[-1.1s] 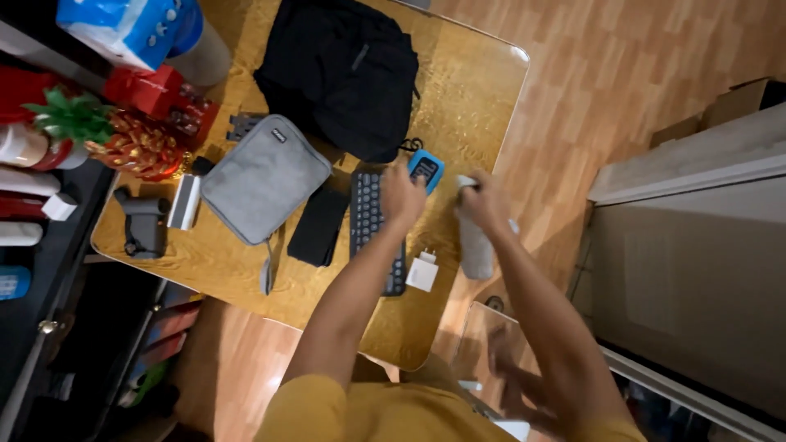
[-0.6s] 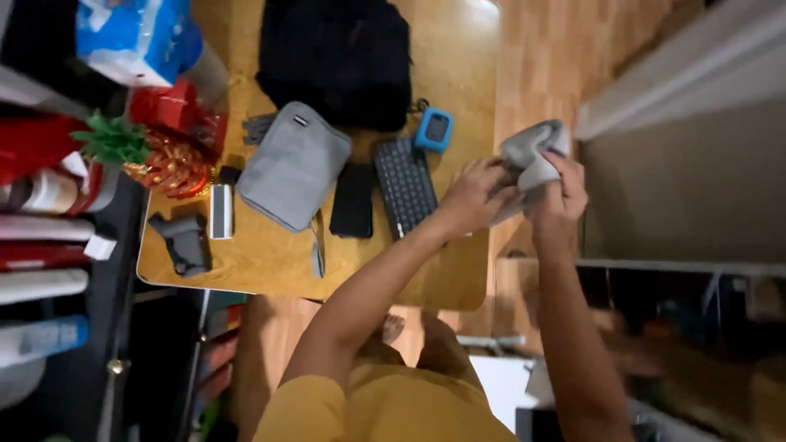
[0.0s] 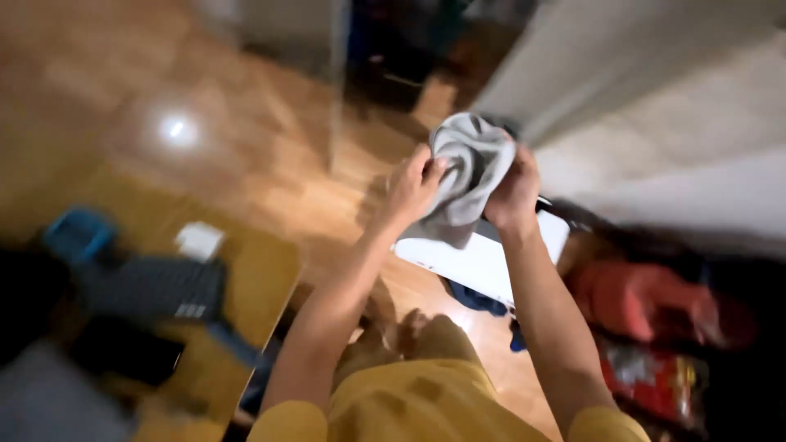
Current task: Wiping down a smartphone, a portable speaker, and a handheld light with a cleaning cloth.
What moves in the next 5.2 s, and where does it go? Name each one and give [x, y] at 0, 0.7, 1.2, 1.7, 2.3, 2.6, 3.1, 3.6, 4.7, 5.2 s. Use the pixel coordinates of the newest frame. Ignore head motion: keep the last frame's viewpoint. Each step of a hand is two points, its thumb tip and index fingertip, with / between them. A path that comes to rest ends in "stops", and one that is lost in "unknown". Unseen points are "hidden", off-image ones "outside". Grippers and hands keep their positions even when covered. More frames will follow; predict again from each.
light grey cleaning cloth: [464, 174] [377, 220] [180, 441] [178, 438] [296, 362] [471, 298] [545, 313] [517, 345] [529, 318] [520, 321]
dark grey folded handheld gimbal: outside outside outside outside outside [488, 394] [582, 370] [541, 367] [542, 352] [561, 364]
left hand: [445, 162]/[432, 165] [362, 215]/[345, 205] outside outside [309, 387]/[287, 349] [461, 339]/[451, 294] [516, 329]/[509, 286] [480, 323]/[473, 288] [492, 328]/[484, 289] [504, 337]/[493, 296]
right hand: [516, 146]/[486, 135] [366, 213]/[362, 194] [147, 429]/[135, 418] [158, 417]/[129, 406] [323, 380]/[295, 373] [486, 317]/[474, 305] [552, 316]/[555, 302] [577, 305]/[560, 282] [532, 321]/[535, 298] [518, 333]/[530, 315]

